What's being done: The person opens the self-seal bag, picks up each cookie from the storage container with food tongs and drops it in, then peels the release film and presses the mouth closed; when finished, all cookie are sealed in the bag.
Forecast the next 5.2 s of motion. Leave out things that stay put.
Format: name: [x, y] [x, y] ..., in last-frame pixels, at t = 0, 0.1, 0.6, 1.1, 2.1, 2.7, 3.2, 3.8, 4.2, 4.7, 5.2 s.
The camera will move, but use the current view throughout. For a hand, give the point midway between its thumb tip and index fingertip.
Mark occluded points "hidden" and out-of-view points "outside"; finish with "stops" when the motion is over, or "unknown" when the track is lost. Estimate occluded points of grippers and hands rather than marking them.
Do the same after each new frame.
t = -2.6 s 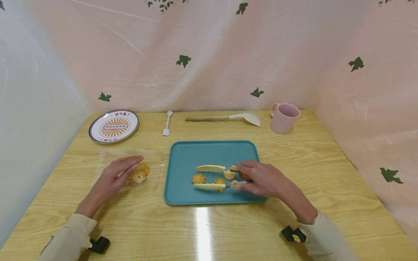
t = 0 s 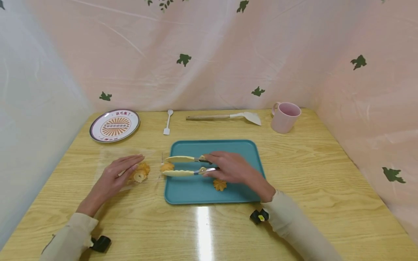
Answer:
cream-tipped food tongs: [194, 166] [191, 167] [181, 166] [175, 165] [167, 165] [165, 167] [174, 165] [200, 162] [219, 164] [237, 176] [246, 183]
golden flower-shaped cookie: [167, 167] [164, 168] [154, 167] [149, 166] [143, 165] [142, 169] stops
right hand: [204, 167] [201, 167] [191, 166] [185, 165] [177, 167] [175, 168] [184, 166] [210, 163] [229, 165] [247, 176] [256, 183]

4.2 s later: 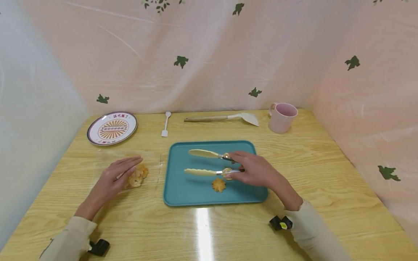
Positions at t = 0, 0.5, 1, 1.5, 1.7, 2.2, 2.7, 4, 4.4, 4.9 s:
cream-tipped food tongs: [217, 165] [235, 177] [245, 183] [247, 184] [247, 185] [245, 183] [245, 183] [240, 177] stops
golden flower-shaped cookie: [219, 186] [219, 186] [219, 186] [219, 186] [219, 186] [218, 184] [218, 184] [214, 178] [212, 176] [212, 174]
right hand: [227, 165] [246, 176] [254, 183] [256, 184] [256, 184] [255, 183] [255, 182] [251, 177] stops

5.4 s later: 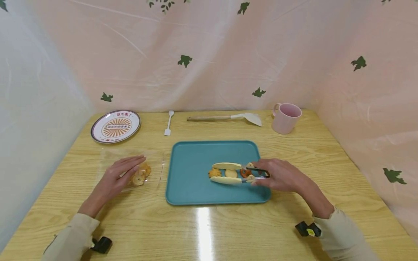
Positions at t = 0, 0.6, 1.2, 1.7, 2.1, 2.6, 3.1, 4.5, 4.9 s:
cream-tipped food tongs: [242, 174] [232, 169] [211, 165] [196, 166] [187, 166] [180, 166] [175, 166] [170, 166] [183, 165]
golden flower-shaped cookie: [215, 173] [206, 169] [184, 167] [170, 168] [161, 168] [154, 168] [148, 167] [145, 170] [145, 170]
right hand: [252, 174] [243, 170] [221, 165] [207, 166] [197, 166] [189, 167] [184, 167] [181, 170] [193, 166]

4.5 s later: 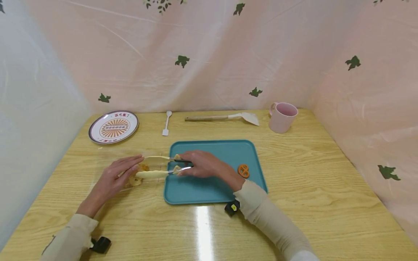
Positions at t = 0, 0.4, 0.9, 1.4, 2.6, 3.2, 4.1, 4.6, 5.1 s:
cream-tipped food tongs: [168, 166] [181, 165] [207, 161] [226, 165] [254, 175] [254, 175] [252, 174] [245, 170] [228, 166]
pale round cookie: [228, 174] [228, 174] [228, 174] [228, 174] [228, 174] [227, 172] [225, 171] [217, 168] [202, 165]
right hand: [179, 169] [191, 165] [216, 163] [236, 170] [265, 177] [266, 175] [264, 175] [256, 172] [239, 167]

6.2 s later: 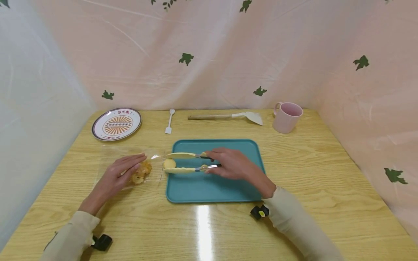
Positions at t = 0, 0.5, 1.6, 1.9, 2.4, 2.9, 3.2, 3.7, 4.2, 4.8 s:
cream-tipped food tongs: [195, 163] [186, 165] [178, 165] [175, 165] [170, 166] [168, 166] [168, 165] [168, 165] [181, 164] [209, 159]
pale round cookie: [170, 165] [161, 167] [153, 168] [150, 168] [146, 168] stops
right hand: [205, 164] [196, 165] [188, 165] [185, 165] [180, 167] [178, 168] [178, 168] [178, 167] [191, 164] [218, 160]

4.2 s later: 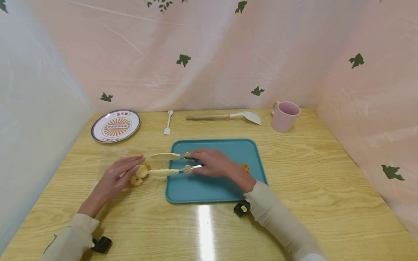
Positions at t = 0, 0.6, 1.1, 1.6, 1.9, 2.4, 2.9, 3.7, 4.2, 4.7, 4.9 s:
cream-tipped food tongs: [180, 164] [207, 159] [233, 161] [253, 169] [261, 172] [268, 175] [270, 176] [267, 173] [258, 169] [236, 165] [230, 164]
brown pretzel-shaped cookie: [246, 168] [246, 168] [246, 168] [246, 168] [246, 168] [246, 168] [246, 168] [241, 167] [231, 165] [211, 163] [204, 162]
right hand: [189, 164] [217, 160] [242, 166] [263, 172] [272, 175] [279, 179] [281, 178] [279, 177] [270, 173] [247, 167] [240, 165]

